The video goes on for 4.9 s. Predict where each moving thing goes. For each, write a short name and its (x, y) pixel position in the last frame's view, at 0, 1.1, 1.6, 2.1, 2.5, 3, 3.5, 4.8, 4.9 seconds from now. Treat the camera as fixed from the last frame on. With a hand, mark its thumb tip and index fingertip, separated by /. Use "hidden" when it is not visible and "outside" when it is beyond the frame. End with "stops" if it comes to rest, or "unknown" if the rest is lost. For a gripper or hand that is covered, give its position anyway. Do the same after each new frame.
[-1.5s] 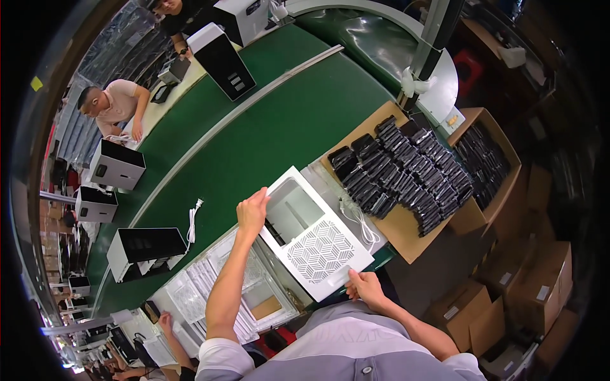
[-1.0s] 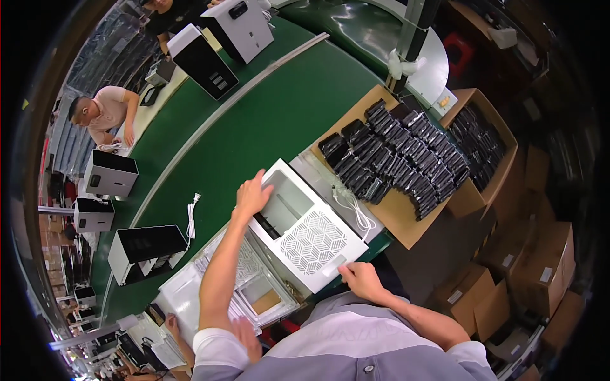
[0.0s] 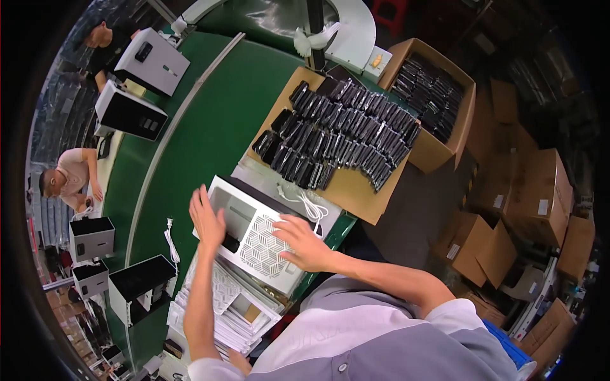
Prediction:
white and black appliance with power cord: (259, 231) (222, 248) (221, 241) stops
black control panel cover: hidden (339, 185) (326, 208) (306, 221) (308, 233) (308, 243) (308, 252) (310, 243) (312, 243)
black control panel cover: hidden (345, 185) (333, 207) (346, 199) (339, 179) (343, 183) stops
left hand: (220, 211)/(204, 187) (178, 257)/(180, 258) (314, 227)/(310, 223) (300, 226)/(299, 230) (292, 241)/(294, 245) (297, 253)/(298, 252) (299, 268)/(298, 263) (299, 255)/(300, 253) (299, 254)/(300, 253)
right hand: (282, 257)/(274, 236) (348, 179)/(351, 187) (340, 205)/(341, 211) (347, 195)/(352, 200) (326, 198)/(326, 197) (321, 224)/(315, 216) (324, 239)/(325, 237) (326, 246)/(327, 235) (326, 240)/(326, 229)

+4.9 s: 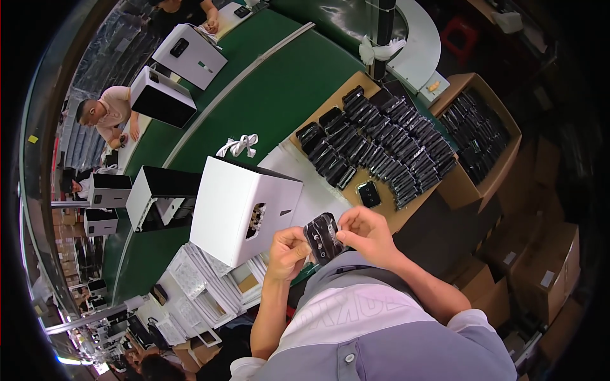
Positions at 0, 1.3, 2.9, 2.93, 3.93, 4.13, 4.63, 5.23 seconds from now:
black control panel cover: (323, 238) (343, 246) (331, 226) (329, 226) (328, 231) (328, 231) (328, 221) (333, 214)
left hand: (309, 244)/(310, 244) (318, 251)/(320, 240) (308, 237)/(306, 215) (308, 237)/(305, 215) (308, 236)/(308, 227) (306, 236)/(308, 229) (317, 238)/(323, 237) (189, 197)/(178, 188)
right hand: (336, 240)/(340, 230) (352, 244)/(337, 248) (345, 229)/(352, 222) (345, 226)/(352, 218) (349, 226)/(344, 219) (354, 232)/(349, 227) (342, 224)/(339, 232) (340, 208)/(342, 216)

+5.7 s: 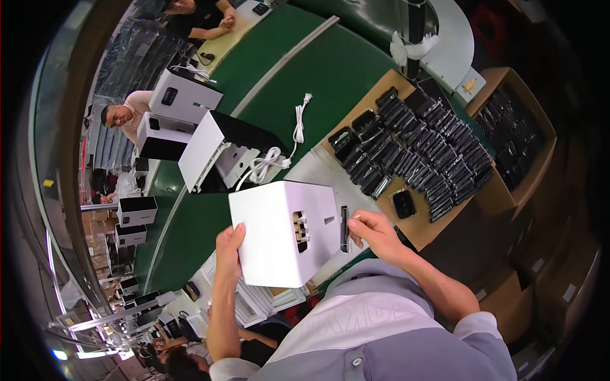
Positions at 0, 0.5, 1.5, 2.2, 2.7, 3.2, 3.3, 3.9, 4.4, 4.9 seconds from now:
white and black appliance with power cord: (283, 232) (283, 239) (282, 237) (280, 236) (281, 240) (280, 235) (276, 235) (204, 239) (176, 123) (223, 48)
black control panel cover: (344, 229) (324, 232) (307, 232) (309, 231) (307, 232) (300, 216) (294, 219) hidden hidden hidden
white and black appliance with power cord: (229, 152) (229, 152) (229, 152) (229, 152) (229, 152) (229, 152) (229, 152) (259, 108) (294, 143) (298, 147)
left hand: (245, 226)/(254, 227) (242, 242)/(247, 238) (246, 235)/(241, 221) (250, 234)/(241, 217) (249, 234)/(242, 220) (253, 234)/(260, 231) (253, 233)/(259, 229) (172, 242)/(176, 239) (149, 110)/(153, 117) (195, 39)/(198, 44)
right hand: (351, 220)/(354, 233) (325, 226)/(332, 234) (307, 232)/(318, 234) (305, 234)/(319, 236) (312, 254)/(324, 252) (294, 227)/(298, 181) (288, 230)/(290, 185) (251, 98)/(261, 92) (299, 148)/(310, 130) (303, 143)/(307, 129)

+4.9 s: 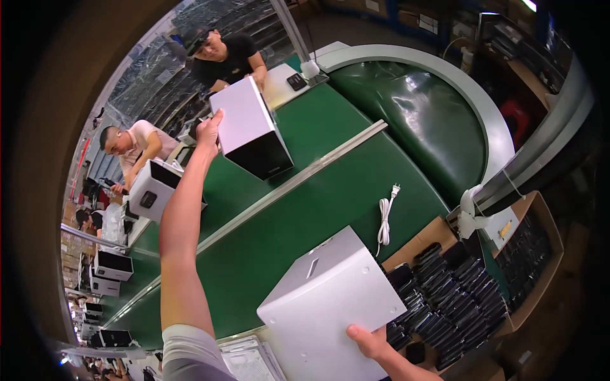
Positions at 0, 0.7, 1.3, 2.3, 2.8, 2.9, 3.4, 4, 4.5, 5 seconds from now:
white and black appliance with power cord: (252, 130) (248, 81) stops
white and black appliance with power cord: (329, 305) (326, 254) (338, 235) (316, 365) (322, 361) stops
white patterned grille panel: hidden hidden hidden hidden hidden (254, 380) (261, 378) outside outside (328, 368)
left hand: (221, 109)/(223, 116) (251, 189)/(233, 156) (309, 225)/(314, 192) (287, 331)/(302, 318) (270, 355)/(261, 344) (270, 377)/(260, 370) outside outside outside/(253, 378) (293, 331)/(289, 321)
right hand: (346, 329)/(350, 305) (338, 268)/(347, 246) (399, 290)/(391, 288) (364, 366)/(364, 357) (369, 344)/(372, 336) (373, 343)/(374, 334) (377, 370)/(375, 360) outside outside/(402, 373) outside

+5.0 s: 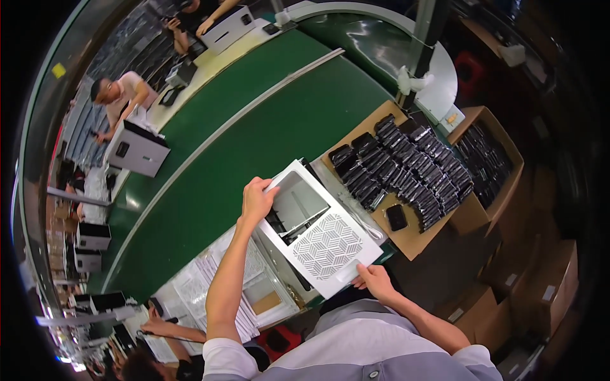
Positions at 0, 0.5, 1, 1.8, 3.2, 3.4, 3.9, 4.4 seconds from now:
black control panel cover: (396, 217) (396, 217) (396, 217) (396, 217) (391, 219) (392, 219) (406, 241) (388, 249)
white and black appliance with power cord: (313, 227) (314, 226) (311, 228) (314, 228) (320, 228) (297, 243) (291, 234) (291, 234)
left hand: (278, 189)/(274, 181) (282, 180)/(280, 176) (281, 186)/(276, 173) (279, 183)/(273, 175) (307, 274)/(297, 265) (263, 244)/(254, 242) (260, 233)/(254, 217) (369, 250)/(367, 241)
right hand: (360, 264)/(356, 277) (342, 268)/(336, 283) (333, 278)/(337, 286) (307, 275)/(298, 245) (396, 240)/(396, 236) (394, 236)/(393, 232) (430, 233)/(423, 236) (403, 233)/(393, 226)

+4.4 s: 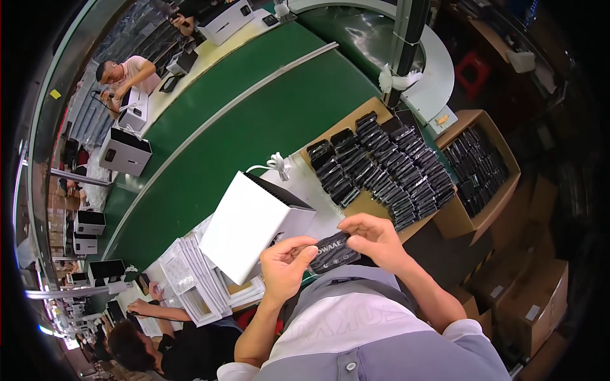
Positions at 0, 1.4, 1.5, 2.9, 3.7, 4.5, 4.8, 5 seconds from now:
black control panel cover: (334, 251) (321, 256) (321, 256) (324, 249) (321, 240) (329, 245) (335, 239) (333, 235)
white and black appliance with power cord: (254, 225) (254, 225) (254, 225) (254, 225) (254, 225) (253, 228) (268, 238) (267, 242)
left hand: (313, 250)/(313, 241) (289, 267)/(297, 263) (288, 267)/(295, 263) (310, 258)/(308, 257) (318, 256)/(314, 251) (232, 205)/(233, 210) (230, 217)/(238, 220) (226, 228)/(236, 230)
right hand: (348, 238)/(341, 230) (348, 244)/(352, 252) (344, 245)/(351, 252) (336, 240)/(341, 243) (330, 246)/(331, 242) (335, 239)/(339, 246) (334, 236)/(338, 243) (327, 234)/(334, 241)

